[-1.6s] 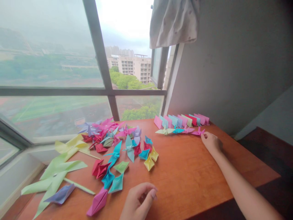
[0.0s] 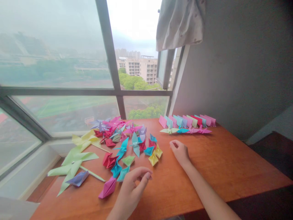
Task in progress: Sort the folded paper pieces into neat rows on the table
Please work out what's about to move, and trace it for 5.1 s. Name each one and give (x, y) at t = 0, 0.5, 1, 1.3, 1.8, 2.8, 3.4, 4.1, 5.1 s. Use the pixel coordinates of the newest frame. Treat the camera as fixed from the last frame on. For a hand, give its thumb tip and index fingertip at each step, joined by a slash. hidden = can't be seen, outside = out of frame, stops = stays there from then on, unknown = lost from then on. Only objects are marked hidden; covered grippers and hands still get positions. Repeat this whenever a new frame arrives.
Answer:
turquoise paper crane: (123, 149) (122, 149) (125, 143) (144, 141) (165, 148) (163, 158) (160, 150) stops
left hand: (150, 174)/(152, 178) (113, 150)/(116, 148) (114, 144)/(113, 144) (134, 146)/(134, 147) (156, 153)/(156, 153) (158, 157)/(157, 155) (158, 155)/(157, 158) (162, 159)/(162, 160) (157, 155)/(158, 157)
right hand: (171, 142)/(170, 145) (171, 142)/(170, 145) (171, 142)/(170, 145) (167, 145)/(166, 145) (169, 147)/(164, 143) (167, 157)/(161, 148) (172, 149)/(171, 139) (164, 153)/(163, 146) (173, 143)/(170, 137)

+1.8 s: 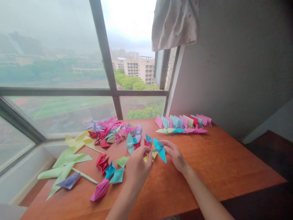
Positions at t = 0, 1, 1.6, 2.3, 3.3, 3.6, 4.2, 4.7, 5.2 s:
turquoise paper crane: (159, 149) (157, 158) (154, 149) (156, 150) (154, 150) (155, 151) (150, 146) (179, 132) (213, 132)
left hand: (150, 153)/(150, 153) (152, 157)/(151, 155) (152, 156)/(152, 158) (156, 159)/(157, 160) (151, 156)/(152, 157) (152, 155)/(151, 158) (149, 153)/(148, 155) (151, 155)/(152, 159) (152, 157)/(153, 162)
right hand: (163, 147)/(159, 143) (161, 158)/(156, 149) (166, 150)/(166, 140) (158, 154)/(158, 147) (167, 143)/(165, 137) (166, 144)/(164, 143) (158, 154)/(156, 153) (184, 138)/(185, 140) (219, 137)/(219, 139)

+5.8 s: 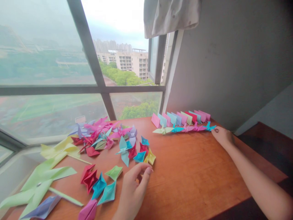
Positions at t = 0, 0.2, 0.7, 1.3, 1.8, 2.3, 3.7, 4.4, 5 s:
light blue paper crane: (124, 150) (124, 150) (124, 150) (124, 150) (124, 150) (124, 151) (154, 174) (161, 186) (174, 143)
left hand: (151, 169)/(152, 173) (151, 169)/(153, 174) (151, 169)/(152, 174) (152, 170)/(153, 174) (149, 169)/(151, 173) (120, 157)/(122, 153) (143, 177)/(145, 183) (152, 182)/(157, 184) (143, 198)/(152, 194)

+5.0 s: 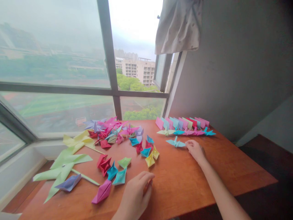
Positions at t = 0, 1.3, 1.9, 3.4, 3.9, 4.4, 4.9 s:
light blue paper crane: (176, 143) (173, 137) (175, 138) stops
pink paper crane: (130, 129) (130, 129) (130, 129) (158, 155) (161, 160) (164, 163) (161, 159)
left hand: (149, 182)/(156, 181) (148, 188)/(155, 188) (145, 196)/(154, 193) (153, 153)/(158, 155) (159, 160)/(163, 162) (158, 163)/(163, 163) (160, 168)/(159, 176)
right hand: (186, 143)/(186, 144) (177, 140)/(179, 143) (169, 149)/(170, 155) (167, 150)/(164, 155) (164, 158)/(163, 159) (167, 154)/(171, 163) (173, 152)/(169, 158)

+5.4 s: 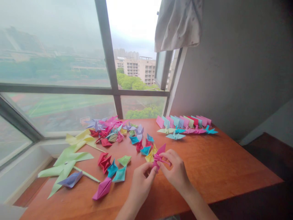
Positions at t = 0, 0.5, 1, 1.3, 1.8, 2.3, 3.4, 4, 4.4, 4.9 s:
pink paper crane: (158, 157) (158, 157) (171, 149) (190, 140) (187, 135) stops
red paper crane: (103, 133) (103, 133) (103, 133) (103, 133) (103, 133) (103, 133) (101, 135) (106, 133) (144, 148) (158, 162)
left hand: (158, 167)/(158, 174) (157, 168)/(157, 174) (158, 168)/(157, 176) (159, 171)/(159, 181) (158, 172)/(159, 180) (158, 172)/(159, 180) (109, 135)/(108, 137) (105, 133)/(103, 138) (139, 151)/(138, 153) (149, 169)/(148, 160)
right hand: (160, 162)/(159, 158) (160, 162)/(159, 158) (177, 153)/(177, 155) (195, 142)/(197, 146) (189, 137)/(191, 141) (188, 137)/(190, 140) (166, 152)/(166, 157) (166, 152)/(166, 157) (158, 161)/(157, 161) (162, 162)/(160, 166)

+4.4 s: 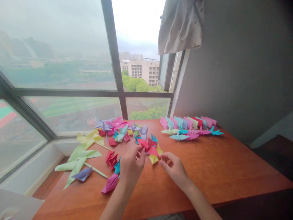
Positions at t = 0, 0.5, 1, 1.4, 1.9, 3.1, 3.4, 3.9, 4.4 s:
red paper crane: (148, 147) (162, 160) (162, 166) (162, 168) (158, 163) (202, 133) stops
left hand: (143, 150)/(143, 152) (153, 167)/(152, 158) (159, 171)/(158, 175) (160, 175)/(158, 183) (157, 171)/(156, 176) (160, 175)/(157, 184) (160, 175)/(158, 184) (160, 175)/(158, 184) (155, 175)/(155, 182)
right hand: (161, 160)/(160, 160) (166, 161)/(164, 164) (168, 160)/(168, 167) (172, 157)/(172, 162) (163, 171)/(161, 172) (204, 139)/(204, 141) (203, 139)/(203, 140) (202, 139)/(203, 141) (187, 146)/(186, 149)

